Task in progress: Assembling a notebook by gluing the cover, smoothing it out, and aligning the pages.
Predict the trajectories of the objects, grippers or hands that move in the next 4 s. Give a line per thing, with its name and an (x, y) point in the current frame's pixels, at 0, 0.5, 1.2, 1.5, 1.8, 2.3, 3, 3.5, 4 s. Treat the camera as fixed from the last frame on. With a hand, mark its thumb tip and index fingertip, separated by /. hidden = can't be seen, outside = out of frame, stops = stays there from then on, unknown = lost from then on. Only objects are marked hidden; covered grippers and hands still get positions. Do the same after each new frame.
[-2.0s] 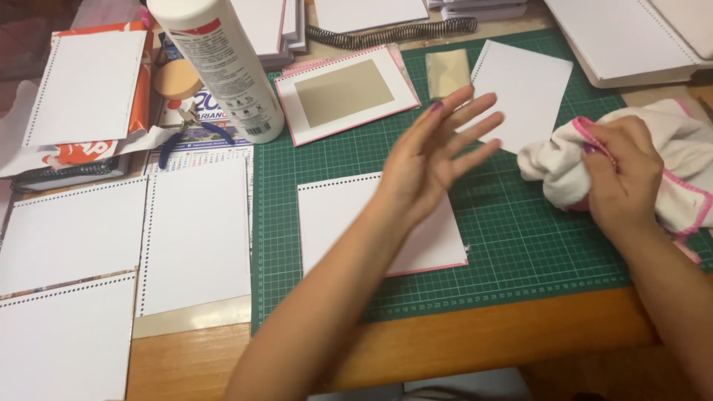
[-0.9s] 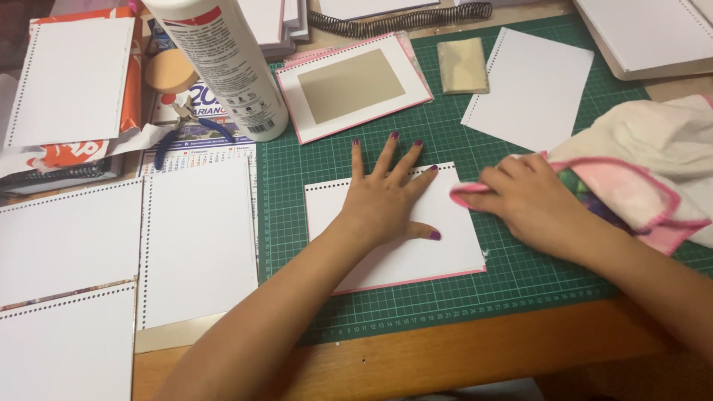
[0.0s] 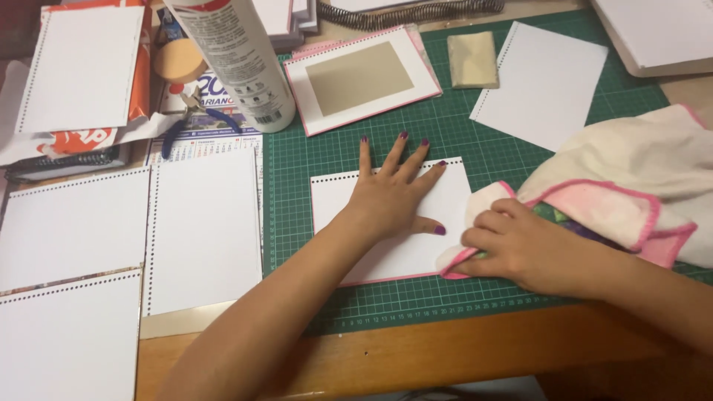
white cloth with pink trim: (613, 195) (619, 192) (650, 193) (641, 196) (653, 190) (594, 207) (544, 213) (509, 226) (500, 226)
pink-edged cover lined with white paper: (396, 222) (398, 222) (397, 209) (394, 195) (404, 198) (395, 195) (391, 194) stops
left hand: (448, 234)/(443, 165) (449, 235)/(445, 167) (445, 218)/(441, 149) (443, 199)/(432, 135) (457, 194)/(436, 127) (451, 192)/(464, 152) stops
right hand: (485, 259)/(462, 267) (542, 258)/(498, 270) (530, 239)/(493, 226) (546, 268)/(506, 272) (534, 227)/(502, 201) (474, 246)/(446, 235) (446, 252)/(415, 242) (411, 266)/(369, 265) (404, 285)/(365, 287)

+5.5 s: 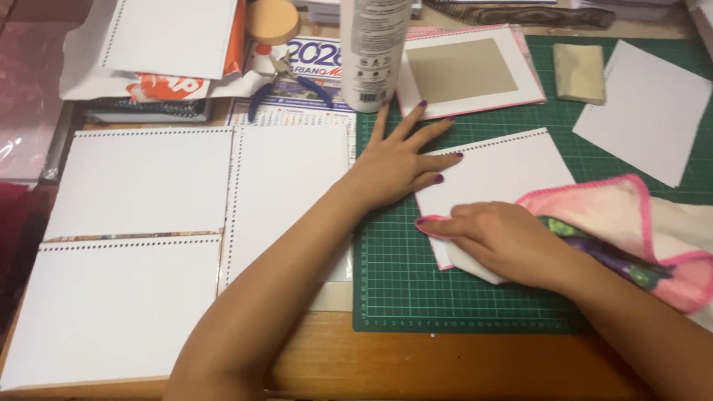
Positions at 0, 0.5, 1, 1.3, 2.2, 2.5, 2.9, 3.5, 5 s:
white cloth with pink trim: (607, 239) (613, 268) (631, 260) (661, 272) outside outside outside outside outside
pink-edged cover lined with white paper: (498, 195) (500, 199) (502, 195) (505, 196) (520, 197) (511, 194) (511, 194) (496, 194) (503, 197)
left hand: (441, 178)/(456, 160) (441, 176)/(460, 160) (440, 176)/(461, 158) (442, 177)/(462, 158) (435, 169)/(456, 155) (532, 216)/(506, 234) (576, 266)/(594, 256) (419, 181)/(421, 166) (424, 184)/(430, 161)
right hand: (453, 236)/(422, 228) (465, 291)/(435, 276) (462, 269)/(433, 253) (499, 303)/(462, 296) (563, 277)/(522, 262) (613, 203)/(627, 166) (613, 208)/(637, 207) (562, 219)/(562, 212) (700, 201)/(697, 189)

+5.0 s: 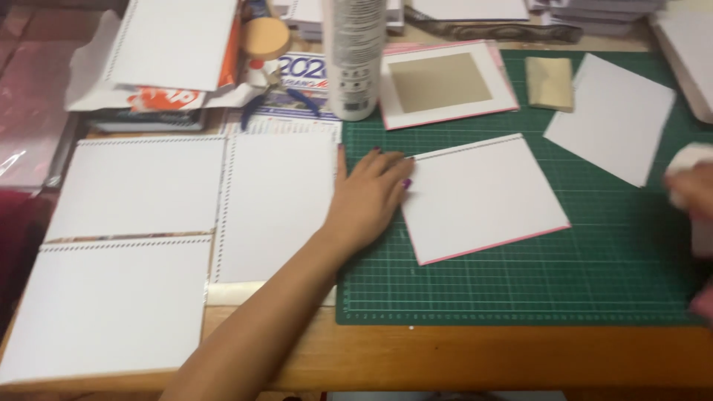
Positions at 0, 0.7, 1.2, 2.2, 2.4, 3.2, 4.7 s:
white cloth with pink trim: (696, 200) outside stops
pink-edged cover lined with white paper: (482, 197) (486, 196) (476, 195) (489, 175) (485, 159) (479, 153) (514, 179)
left hand: (406, 184)/(412, 164) (419, 190)/(407, 147) (401, 154)/(380, 136) (427, 128)/(430, 80) (417, 120)/(411, 72) (406, 125)/(395, 86) (434, 142)/(443, 126)
right hand: (672, 201)/(670, 190) (567, 179)/(565, 133) (553, 195)/(562, 147) (559, 92)/(529, 45) (618, 52)/(623, 2) (592, 117)/(586, 83) (591, 138)/(577, 101)

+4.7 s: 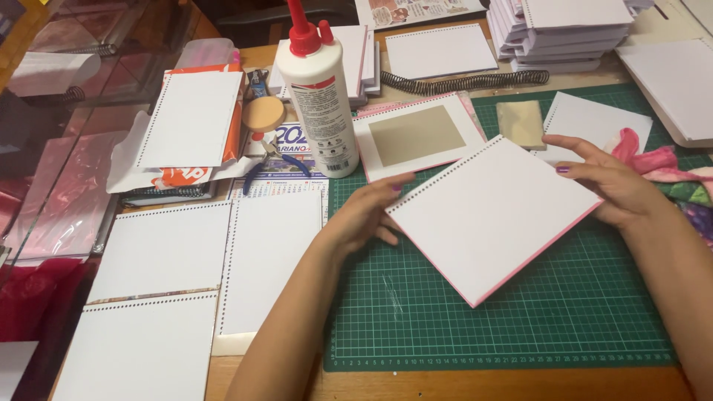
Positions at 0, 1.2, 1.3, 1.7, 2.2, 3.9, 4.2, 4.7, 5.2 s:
white cloth with pink trim: (674, 178) (674, 178) (674, 178) (674, 178) (674, 178) (674, 178) (674, 178) (674, 178) outside
pink-edged cover lined with white paper: (494, 218) (497, 231) (472, 234) (342, 265) (252, 211) hidden hidden hidden hidden
left hand: (402, 195)/(414, 177) (398, 234)/(420, 191) (381, 252)/(397, 207) (278, 300)/(288, 262) (218, 255)/(223, 241) (318, 176)/(324, 213) (483, 230)/(471, 260) (499, 215)/(505, 211) (424, 170)/(422, 153)
right hand: (558, 175)/(543, 141) (570, 175)/(542, 131) (550, 180)/(522, 134) (405, 197)/(381, 173) (303, 210)/(292, 182) (454, 211)/(437, 203) (531, 210)/(512, 200) (569, 212)/(558, 193) (631, 200)/(673, 132)

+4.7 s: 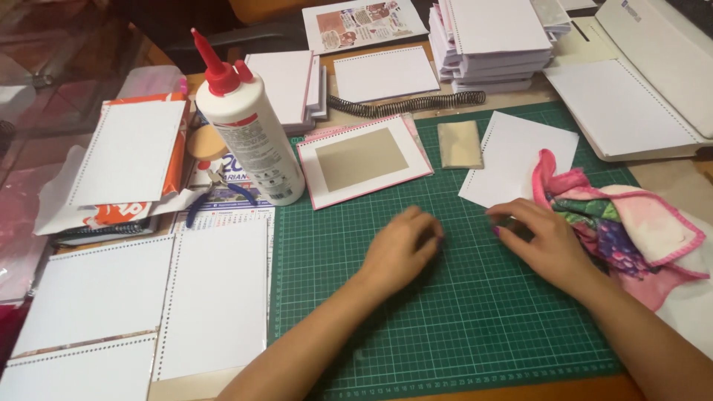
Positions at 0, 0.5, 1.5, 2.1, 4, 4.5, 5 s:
white cloth with pink trim: (618, 228) (595, 206) (520, 274) (459, 283) hidden (635, 193) (645, 188)
left hand: (432, 238)/(438, 234) (365, 195)/(363, 178) (301, 269)/(318, 246) (309, 270)/(317, 242) (352, 258)/(362, 233) (375, 230)/(380, 213) (369, 216)/(366, 183)
right hand: (498, 231)/(487, 213) (550, 218)/(581, 153) (412, 305)/(405, 292) (357, 357)/(340, 351) unknown

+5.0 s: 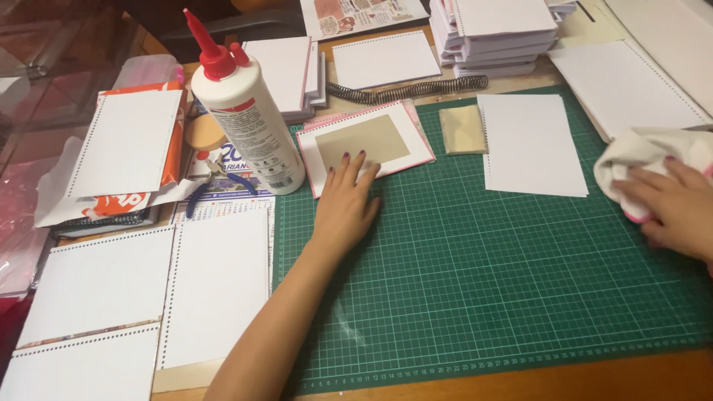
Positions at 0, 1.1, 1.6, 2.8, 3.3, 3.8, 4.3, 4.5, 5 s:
white cloth with pink trim: (657, 167) (642, 177) stops
pink-edged cover with gray cardboard center: (362, 146) (373, 149) (411, 235) (417, 242) stops
left hand: (377, 199)/(374, 166) (382, 183)/(377, 165) (432, 286)/(426, 249) (461, 235)/(459, 196) (494, 177)/(486, 155) (493, 175)/(480, 152) stops
right hand: (645, 231)/(612, 178) (481, 195)/(468, 186) (512, 179)/(498, 171) (513, 191)/(505, 163) stops

